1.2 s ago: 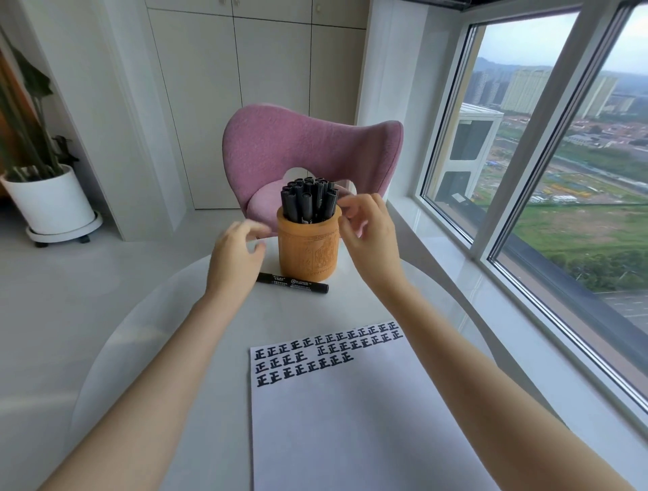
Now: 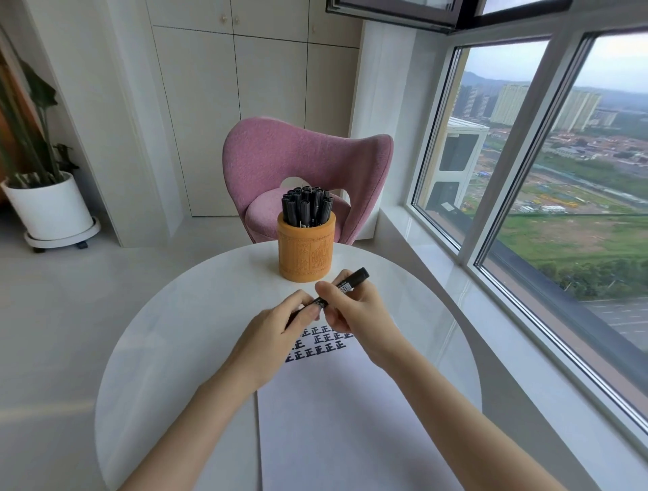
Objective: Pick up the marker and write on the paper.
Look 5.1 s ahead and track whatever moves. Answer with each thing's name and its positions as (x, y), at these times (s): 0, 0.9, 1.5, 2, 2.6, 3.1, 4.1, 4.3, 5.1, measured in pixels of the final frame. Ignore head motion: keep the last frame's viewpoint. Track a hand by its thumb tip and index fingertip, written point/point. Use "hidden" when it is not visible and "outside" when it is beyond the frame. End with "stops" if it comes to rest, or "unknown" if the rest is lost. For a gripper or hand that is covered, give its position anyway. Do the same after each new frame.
black marker: (332, 294) (348, 306) (386, 310) (388, 317) stops
black marker cap: (302, 313) (316, 328) (322, 382) (317, 387) stops
left hand: (316, 302)/(312, 319) (330, 318)/(331, 331) (341, 393)/(338, 375) (336, 397)/(337, 382) (335, 397)/(335, 385) (335, 397)/(335, 383) (335, 398)/(335, 386) (335, 397)/(335, 380) (336, 398)/(334, 387)
right hand: (320, 285)/(334, 297) (326, 299)/(350, 315) (352, 299)/(385, 315) (365, 315)/(378, 326) (361, 315)/(376, 326) (367, 316)/(379, 325) stops

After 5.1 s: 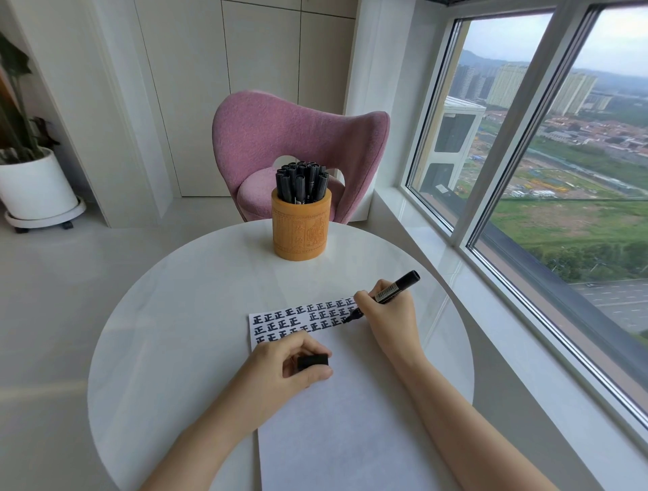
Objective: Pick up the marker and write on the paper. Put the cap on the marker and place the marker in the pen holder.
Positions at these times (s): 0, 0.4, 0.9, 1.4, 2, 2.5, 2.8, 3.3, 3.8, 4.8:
black marker: (383, 297) (382, 297) (387, 296) (391, 292) (384, 293) (354, 305) (344, 293) (308, 262) (348, 197) (314, 180)
black marker cap: (313, 361) (313, 361) (313, 362) (313, 359) (306, 323) (311, 324) (303, 309) (278, 262) (357, 168) hidden
left hand: (332, 372)/(330, 361) (332, 371)/(331, 361) (332, 371)/(332, 355) (332, 368)/(333, 353) (323, 329)/(315, 316) (332, 330)/(319, 326) (324, 312)/(316, 308) (299, 259)/(295, 263) (296, 208)/(291, 197) (305, 190)/(293, 166)
right hand: (361, 297)/(376, 304) (358, 298)/(372, 304) (365, 297)/(380, 303) (369, 292)/(382, 298) (351, 279)/(382, 300) (330, 304)/(352, 313) (311, 281)/(347, 301) (316, 270)/(321, 251) (345, 183)/(352, 183) (318, 183)/(310, 175)

